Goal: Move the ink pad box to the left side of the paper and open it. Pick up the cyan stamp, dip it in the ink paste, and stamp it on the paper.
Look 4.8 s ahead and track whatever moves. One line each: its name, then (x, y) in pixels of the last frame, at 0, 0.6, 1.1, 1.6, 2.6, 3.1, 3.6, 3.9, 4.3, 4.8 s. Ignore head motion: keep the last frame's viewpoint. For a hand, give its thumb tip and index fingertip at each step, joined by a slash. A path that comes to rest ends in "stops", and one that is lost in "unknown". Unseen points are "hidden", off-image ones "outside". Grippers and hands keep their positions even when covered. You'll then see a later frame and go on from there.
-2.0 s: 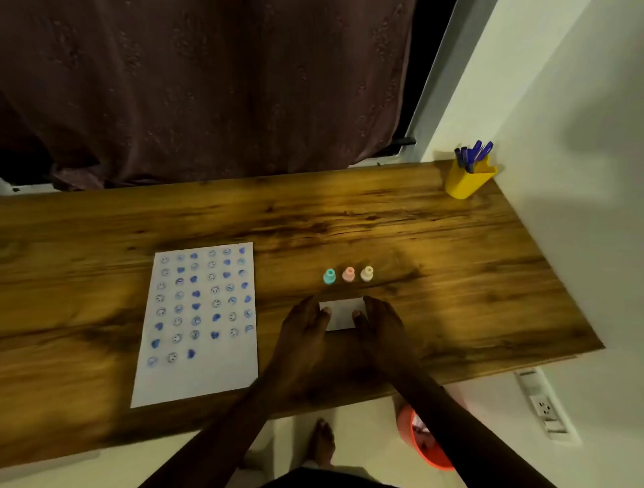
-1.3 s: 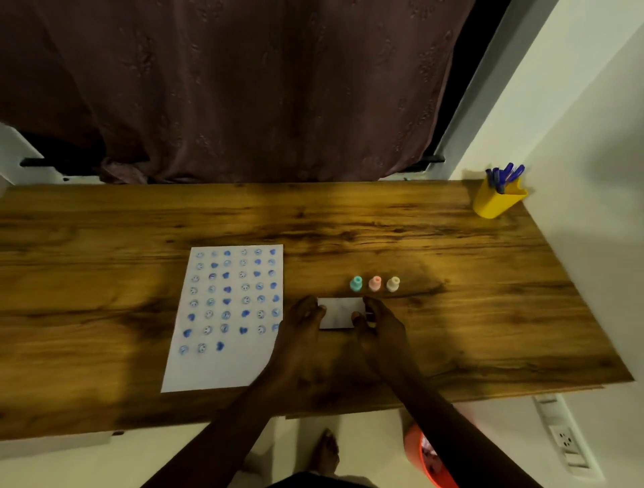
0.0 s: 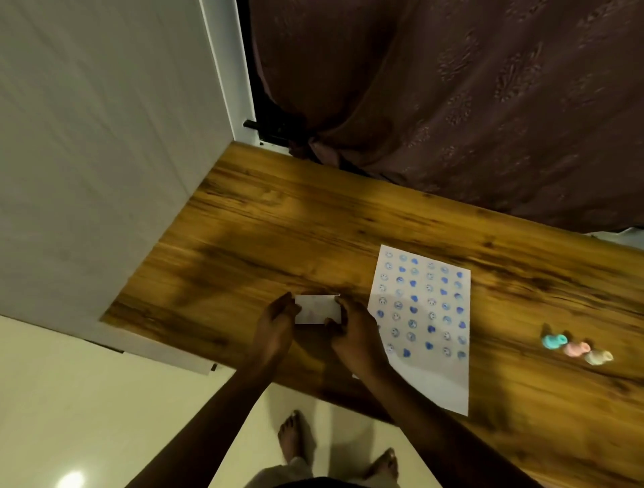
left hand: (296, 305)/(294, 297) (301, 332)/(287, 299) (298, 322)/(288, 292) (303, 317)/(299, 294) (306, 322)/(298, 299) (307, 321)/(296, 296) (310, 315)/(297, 292) (359, 314)/(356, 298) (469, 346)/(465, 322) (498, 355)/(495, 336)
right hand: (329, 321)/(338, 295) (327, 322)/(323, 297) (330, 301)/(322, 293) (325, 273)/(324, 277) (343, 272)/(335, 270) (343, 275)/(334, 272) (355, 279)/(347, 267) (415, 294)/(409, 279) (537, 339)/(535, 319) (567, 350)/(561, 325)

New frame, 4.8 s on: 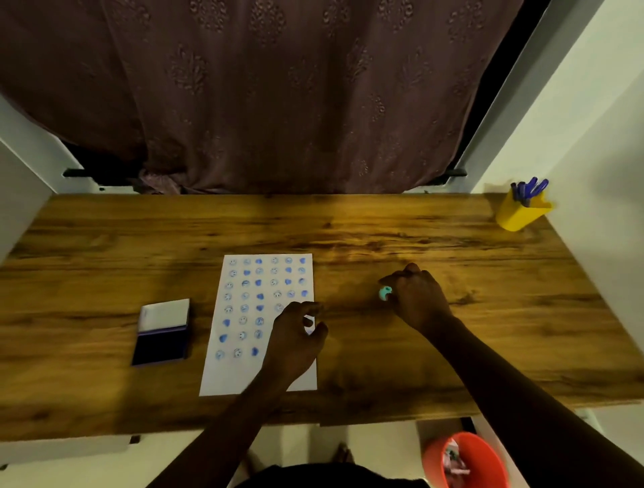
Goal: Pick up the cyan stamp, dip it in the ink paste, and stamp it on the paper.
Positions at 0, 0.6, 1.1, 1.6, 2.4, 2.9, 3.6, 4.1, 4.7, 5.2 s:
cyan stamp: (385, 293) (316, 293) (223, 312) (169, 339) (173, 340) (182, 317) (277, 346) (278, 349) (294, 323) (322, 333)
cyan stamp cap: hidden hidden (214, 315) (88, 350) (109, 344) (139, 336) (187, 329) (217, 325) (255, 327) (310, 332)
left hand: (324, 323)/(320, 306) (307, 300)/(302, 280) (215, 321)/(212, 314) (99, 352)/(93, 340) (110, 349)/(116, 338) (141, 343)/(140, 331) (210, 334)/(208, 325) (216, 330)/(219, 321) (257, 335)/(257, 321) (307, 341)/(313, 321)
right hand: (388, 297)/(382, 277) (323, 287)/(322, 287) (222, 317)/(220, 306) (164, 342)/(168, 330) (169, 348)/(172, 333) (175, 319)/(183, 319) (270, 349)/(278, 338) (269, 350)/(277, 341) (290, 321)/(292, 320) (327, 339)/(324, 326)

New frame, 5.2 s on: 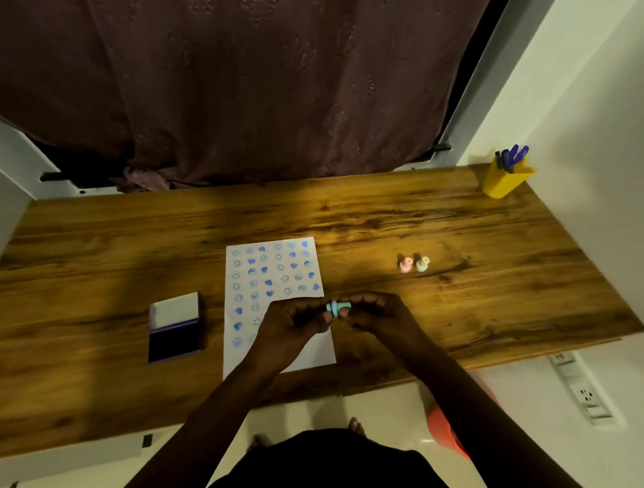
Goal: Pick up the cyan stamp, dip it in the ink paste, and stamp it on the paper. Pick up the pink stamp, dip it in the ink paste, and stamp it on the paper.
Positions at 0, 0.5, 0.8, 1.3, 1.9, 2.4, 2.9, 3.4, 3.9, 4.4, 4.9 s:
cyan stamp: (339, 307) (374, 316) (397, 318) (413, 325) stops
pink stamp: (406, 265) (406, 265) (406, 265) (406, 265) (404, 265) (362, 277) (289, 289) (171, 338) (158, 349) (161, 350) (156, 333)
pink stamp cap: hidden hidden hidden hidden hidden hidden (263, 302) (111, 342) (97, 347) (100, 344) (114, 339)
left hand: (326, 316)/(332, 296) (376, 320)/(372, 303) (392, 323)/(390, 302) (374, 315)/(373, 301) (369, 315)/(372, 301) (360, 287)/(355, 267) (267, 308)/(265, 295) (113, 349)/(115, 341) (96, 354)/(99, 345) (99, 350)/(103, 340) (116, 345)/(120, 335)
right hand: (345, 312)/(340, 300) (384, 312)/(379, 311) (398, 315)/(402, 315) (409, 326)/(412, 309) (409, 264)/(403, 256) (369, 266)/(370, 284) (285, 292)/(284, 283) (163, 340)/(170, 331) (153, 350)/(155, 341) (160, 358)/(161, 342) (146, 336)/(157, 336)

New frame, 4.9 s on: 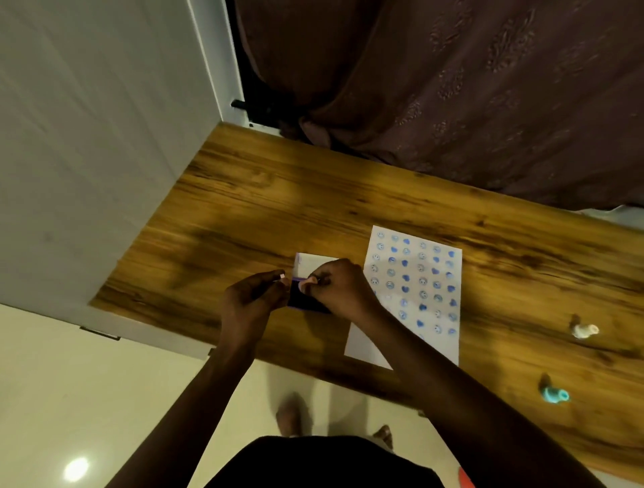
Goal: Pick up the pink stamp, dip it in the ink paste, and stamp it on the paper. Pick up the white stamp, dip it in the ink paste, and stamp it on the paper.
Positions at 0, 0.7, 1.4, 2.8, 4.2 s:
pink stamp: (307, 285) (449, 337) (440, 341) (509, 335) (551, 368)
pink stamp cap: (282, 277) (384, 301) (390, 302) (497, 328) hidden
left hand: (284, 283)/(285, 275) (384, 308)/(383, 297) (390, 308)/(391, 297) (495, 336)/(503, 317) (543, 350)/(545, 337)
right hand: (303, 285)/(309, 288) (444, 337)/(448, 338) (434, 341)/(438, 335) (517, 342)/(509, 329) (555, 369)/(562, 367)

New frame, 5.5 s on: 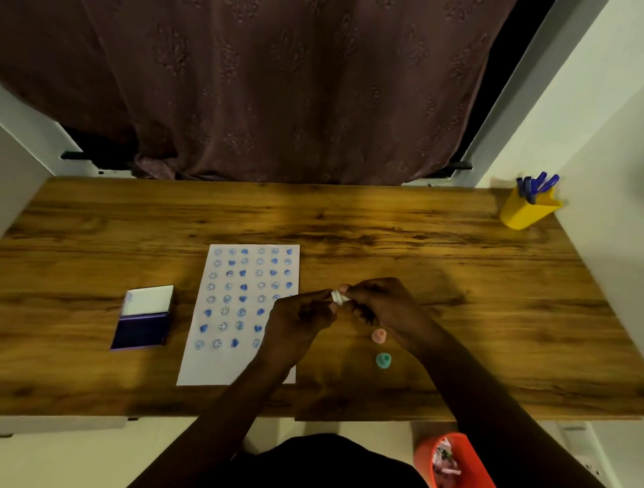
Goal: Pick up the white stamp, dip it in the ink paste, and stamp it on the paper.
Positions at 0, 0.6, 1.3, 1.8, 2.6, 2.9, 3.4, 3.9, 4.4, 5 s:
white stamp: (340, 297) (251, 292) (159, 328) (156, 333) (154, 318) (227, 295) (294, 337) (293, 341) (291, 341) (312, 317)
white stamp cap: hidden (222, 307) (80, 333) (83, 327) (94, 324) (129, 324) (195, 321) (207, 322) (212, 318) (255, 322)
left hand: (332, 308)/(335, 291) (223, 316)/(222, 308) (83, 340)/(88, 335) (81, 333)/(89, 328) (93, 332)/(100, 322) (133, 330)/(127, 318) (198, 329)/(191, 320) (209, 329)/(208, 320) (218, 324)/(212, 314) (256, 334)/(254, 317)
right hand: (342, 286)/(344, 301) (242, 298)/(238, 284) (142, 330)/(150, 318) (144, 337)/(149, 328) (135, 323)/(149, 314) (216, 296)/(221, 296) (285, 334)/(294, 343) (284, 341)/(291, 335) (285, 343)/(292, 337) (310, 318)/(307, 319)

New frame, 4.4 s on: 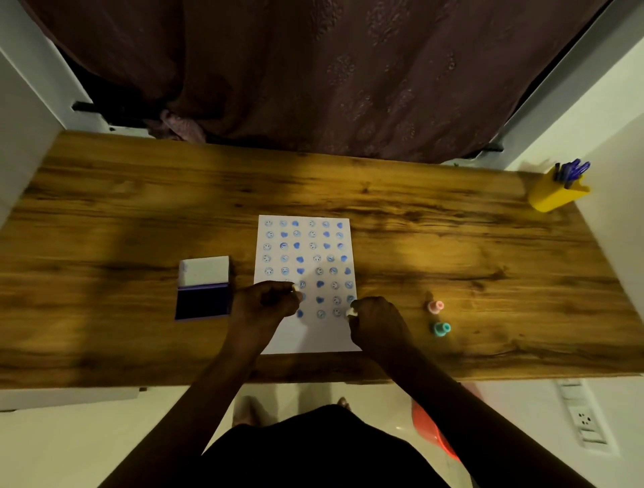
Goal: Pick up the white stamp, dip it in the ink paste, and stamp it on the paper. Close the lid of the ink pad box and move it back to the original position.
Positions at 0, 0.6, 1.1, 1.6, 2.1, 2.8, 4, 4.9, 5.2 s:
white stamp: (351, 312) (391, 289) (410, 298) (428, 303) (440, 276) (430, 286) stops
white stamp cap: (296, 289) (343, 294) (404, 296) (423, 302) hidden hidden hidden hidden hidden
left hand: (301, 295)/(297, 286) (344, 305)/(342, 289) (401, 305)/(409, 290) (426, 311)/(431, 294) (422, 299)/(418, 278) (393, 294)/(399, 284) (169, 292)/(170, 285) (174, 290)/(182, 279) (172, 288)/(179, 281)
right hand: (351, 313)/(355, 308) (394, 290)/(388, 291) (414, 301)/(407, 292) (434, 303)/(426, 302) (444, 281)/(439, 270) (448, 286)/(430, 271) (232, 272)/(239, 270) (228, 279)/(229, 278) (229, 286)/(227, 278)

